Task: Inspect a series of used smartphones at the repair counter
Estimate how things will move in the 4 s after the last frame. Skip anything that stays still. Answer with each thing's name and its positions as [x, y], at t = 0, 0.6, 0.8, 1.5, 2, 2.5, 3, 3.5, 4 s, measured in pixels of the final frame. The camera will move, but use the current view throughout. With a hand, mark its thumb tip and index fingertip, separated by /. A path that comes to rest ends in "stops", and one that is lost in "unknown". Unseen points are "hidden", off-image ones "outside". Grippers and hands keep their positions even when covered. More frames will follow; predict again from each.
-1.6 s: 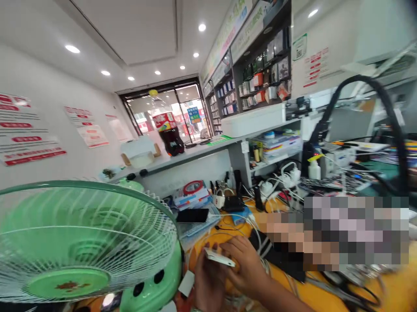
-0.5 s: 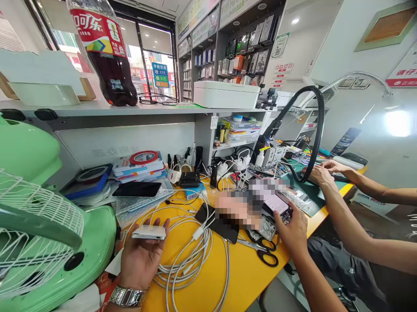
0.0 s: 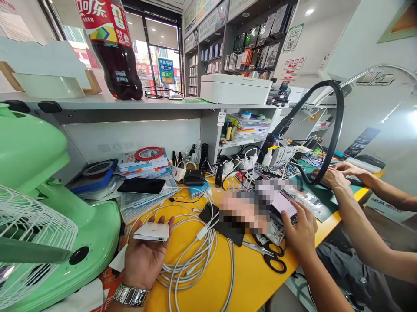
white smartphone: [152, 231] [150, 232] [150, 234] [150, 234] [149, 235] [149, 235] [151, 233] [164, 234] [161, 226]
right hand: [285, 212]/[290, 202] [292, 213]/[285, 202] [291, 213]/[284, 204] [291, 212]/[285, 203] [289, 213]/[282, 206] [291, 213]/[286, 204] [277, 231]/[270, 222] [160, 244]/[160, 228] [174, 236]/[168, 225]

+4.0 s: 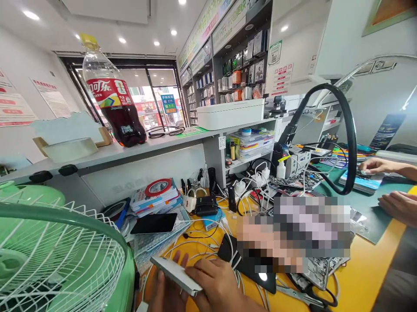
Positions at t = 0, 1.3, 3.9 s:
left hand: [166, 270]/[169, 255] [169, 274]/[175, 262] unknown
right hand: [190, 289]/[182, 275] [188, 302]/[180, 281] [196, 286]/[185, 289]

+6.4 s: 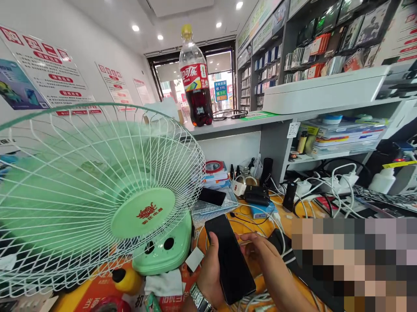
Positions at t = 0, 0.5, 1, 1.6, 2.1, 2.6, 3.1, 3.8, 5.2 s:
glossy black smartphone: [230, 258] [229, 257] [232, 258] [230, 257] [226, 252] [230, 249] [243, 249] [243, 250] [227, 243]
right hand: [252, 234]/[241, 238] [247, 236]/[240, 240] [234, 251]/[232, 231] [231, 260]/[231, 232] [234, 256]/[237, 229] [247, 262]/[237, 253] [254, 256]/[252, 242] [253, 258]/[247, 246] [234, 260]/[244, 276]

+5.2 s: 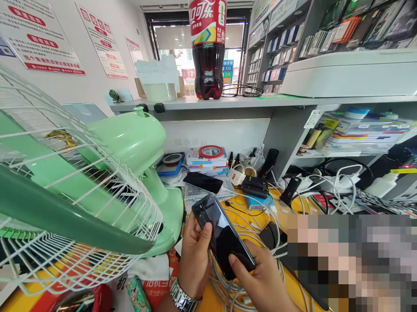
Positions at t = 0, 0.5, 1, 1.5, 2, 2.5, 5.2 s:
glossy black smartphone: [223, 236] [229, 249] [235, 247] [234, 250] [235, 248] [236, 247] [257, 265]
left hand: [210, 221]/[201, 202] [224, 231]/[222, 218] [224, 237]/[220, 214] [223, 245]/[223, 215] [221, 241]/[223, 221] [224, 243]/[229, 220] [225, 240]/[227, 215]
right hand: [229, 254]/[238, 269] [230, 247]/[227, 261] [238, 238]/[232, 250] [236, 241]/[231, 249] [238, 236]/[231, 239] [240, 235]/[232, 236] unknown

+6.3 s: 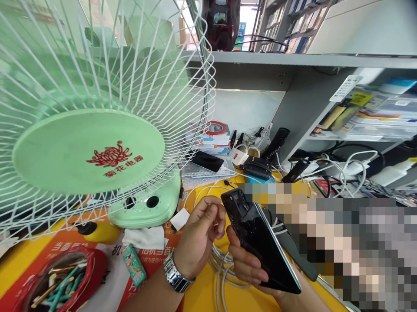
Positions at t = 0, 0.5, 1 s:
glossy black smartphone: [261, 242] [267, 235] [233, 229]
left hand: [217, 204]/[221, 208] [221, 210]/[227, 212] [228, 210]/[232, 200]
right hand: [249, 231]/[238, 250] [249, 222]/[241, 227] [245, 214]/[243, 226]

